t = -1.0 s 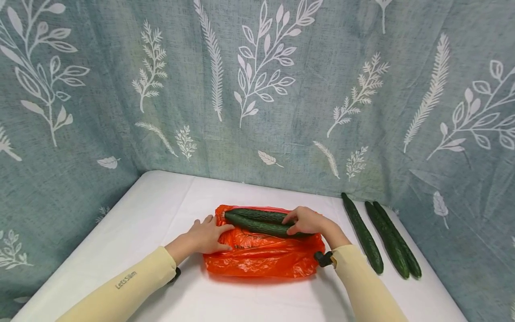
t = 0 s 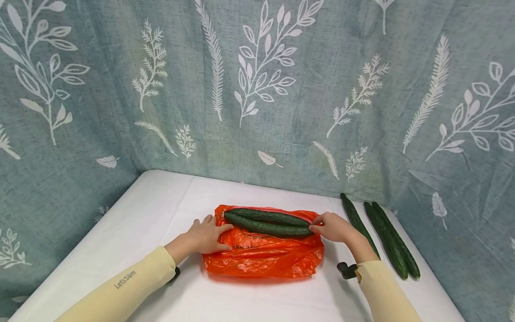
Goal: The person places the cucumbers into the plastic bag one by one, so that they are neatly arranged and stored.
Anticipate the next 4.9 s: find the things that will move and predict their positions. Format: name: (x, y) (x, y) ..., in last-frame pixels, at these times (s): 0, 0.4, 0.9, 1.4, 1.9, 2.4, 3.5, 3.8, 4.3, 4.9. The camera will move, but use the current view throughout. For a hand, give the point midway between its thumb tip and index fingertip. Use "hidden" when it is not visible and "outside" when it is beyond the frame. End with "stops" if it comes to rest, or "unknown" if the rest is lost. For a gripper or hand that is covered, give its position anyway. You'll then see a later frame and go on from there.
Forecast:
right hand: (314, 227) (315, 231) (317, 231) (315, 230) (294, 228) (292, 228) (294, 224) (301, 222) (309, 220) (318, 218)

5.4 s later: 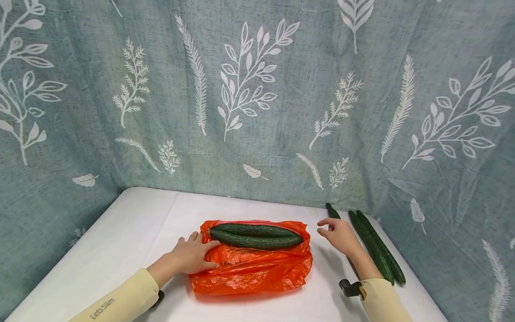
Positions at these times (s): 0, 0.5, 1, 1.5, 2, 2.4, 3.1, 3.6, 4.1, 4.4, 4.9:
long tapered dark green cucumber: (345, 236) (345, 236) (345, 236) (345, 236) (349, 242) (349, 242) (348, 242) (348, 241) (343, 237) (341, 232) (329, 224)
right hand: (320, 225) (333, 225) (347, 228) (352, 235) (354, 242) (355, 243) (355, 244) (357, 243) (351, 238) (348, 235) (339, 232)

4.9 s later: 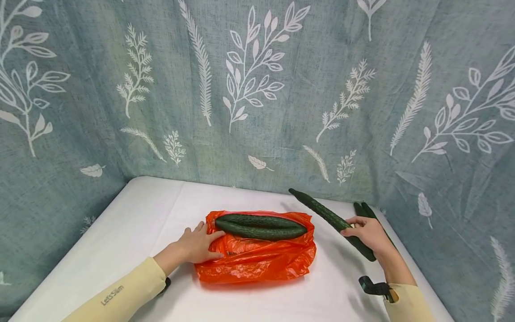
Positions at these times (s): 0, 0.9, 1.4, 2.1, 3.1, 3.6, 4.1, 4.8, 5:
long tapered dark green cucumber: (335, 220) (290, 224) (273, 232) (264, 235) (261, 243) (261, 243) (261, 244) (260, 241) (259, 240)
right hand: (344, 225) (309, 227) (295, 231) (281, 233) (278, 242) (288, 243) (302, 244) (307, 246) (309, 246)

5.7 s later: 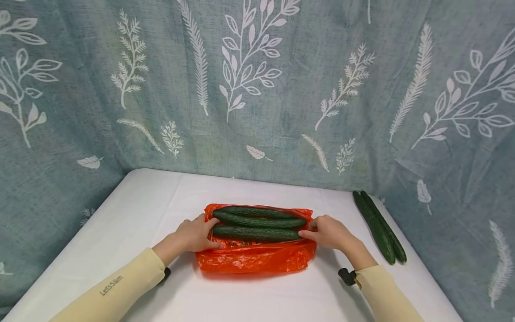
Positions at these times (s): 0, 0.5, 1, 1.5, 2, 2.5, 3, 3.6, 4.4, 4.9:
right hand: (310, 235) (310, 224) (311, 221) (310, 216) (308, 214) (313, 211) (330, 210) (351, 209) (375, 217) (381, 222)

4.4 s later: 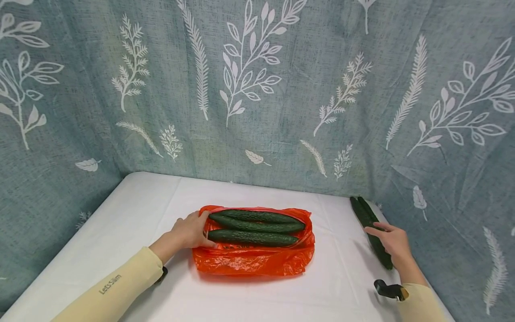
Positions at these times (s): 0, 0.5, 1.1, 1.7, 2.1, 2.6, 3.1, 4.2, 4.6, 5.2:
thick dark green cucumber: (372, 233) (372, 233) (374, 232) (371, 234) (372, 233) (372, 233) (373, 235) (376, 230) (375, 228) (366, 222)
right hand: (372, 222) (378, 227) (376, 230) (373, 233) (372, 235) (372, 235) (371, 234) (365, 226) (360, 223) (347, 218)

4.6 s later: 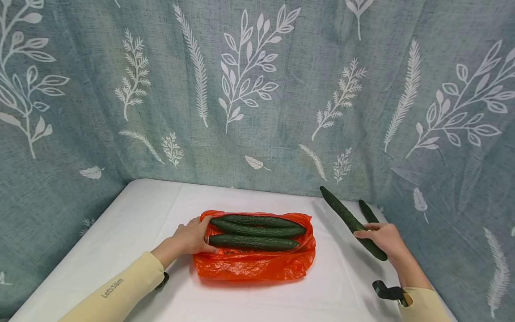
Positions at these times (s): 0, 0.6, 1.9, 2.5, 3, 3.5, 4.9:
thick dark green cucumber: (352, 224) (339, 217) (299, 206) (281, 208) (267, 213) (261, 221) (260, 223)
right hand: (360, 226) (347, 221) (313, 211) (297, 212) (286, 216) (281, 222) (282, 221)

